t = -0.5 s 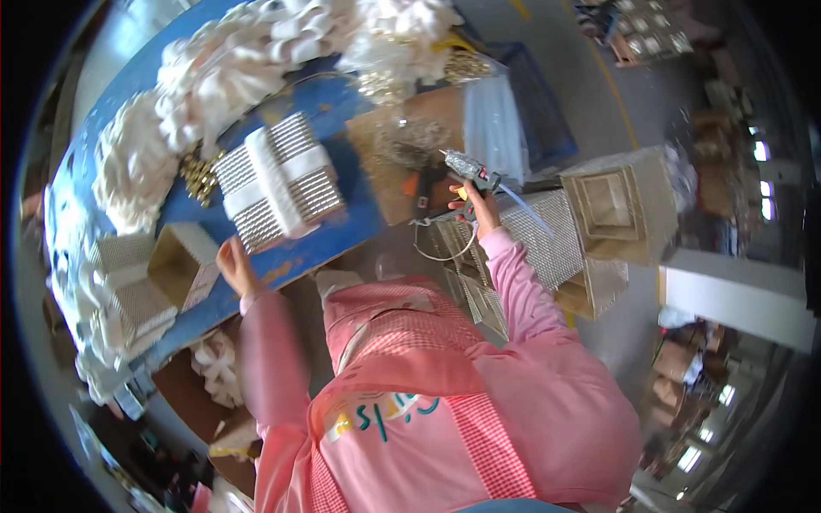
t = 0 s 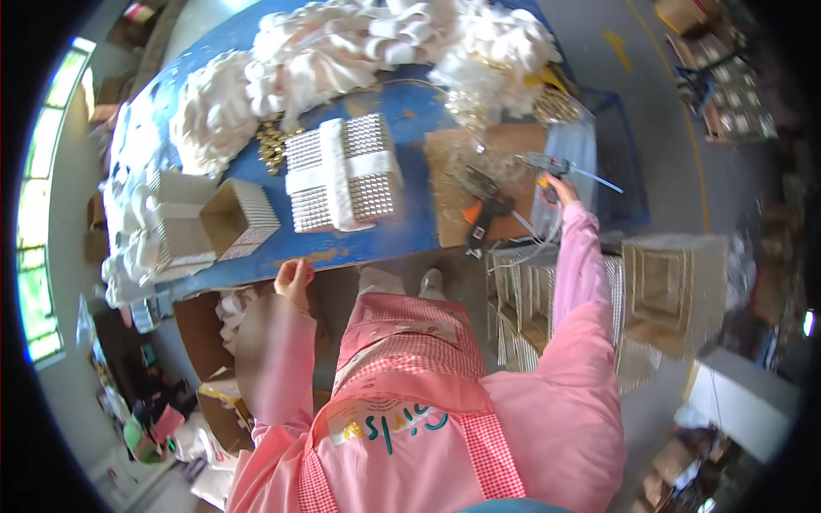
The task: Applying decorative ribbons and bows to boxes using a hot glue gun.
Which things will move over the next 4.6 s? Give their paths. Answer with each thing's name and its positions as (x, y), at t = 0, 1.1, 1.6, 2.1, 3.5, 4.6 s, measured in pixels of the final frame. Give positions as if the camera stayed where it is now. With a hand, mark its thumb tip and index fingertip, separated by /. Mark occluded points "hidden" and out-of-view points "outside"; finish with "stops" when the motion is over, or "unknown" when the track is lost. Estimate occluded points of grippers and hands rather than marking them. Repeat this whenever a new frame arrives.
large black glue gun with orange trigger: (489, 201) (489, 201) (489, 201) (489, 201) (481, 189) (412, 193)
white ribbon bow: hidden hidden hidden (398, 31) (251, 162) (266, 159)
left hand: (310, 258)/(311, 260) (287, 153)/(286, 149) (398, 40)/(397, 37) (389, 18)/(394, 22) (250, 174)/(262, 170) (264, 171)/(274, 170)
right hand: (556, 174)/(553, 180) (452, 214)/(450, 211) (433, 329)/(434, 326) (421, 319)/(420, 318) (453, 216)/(458, 200) (387, 210)/(400, 208)

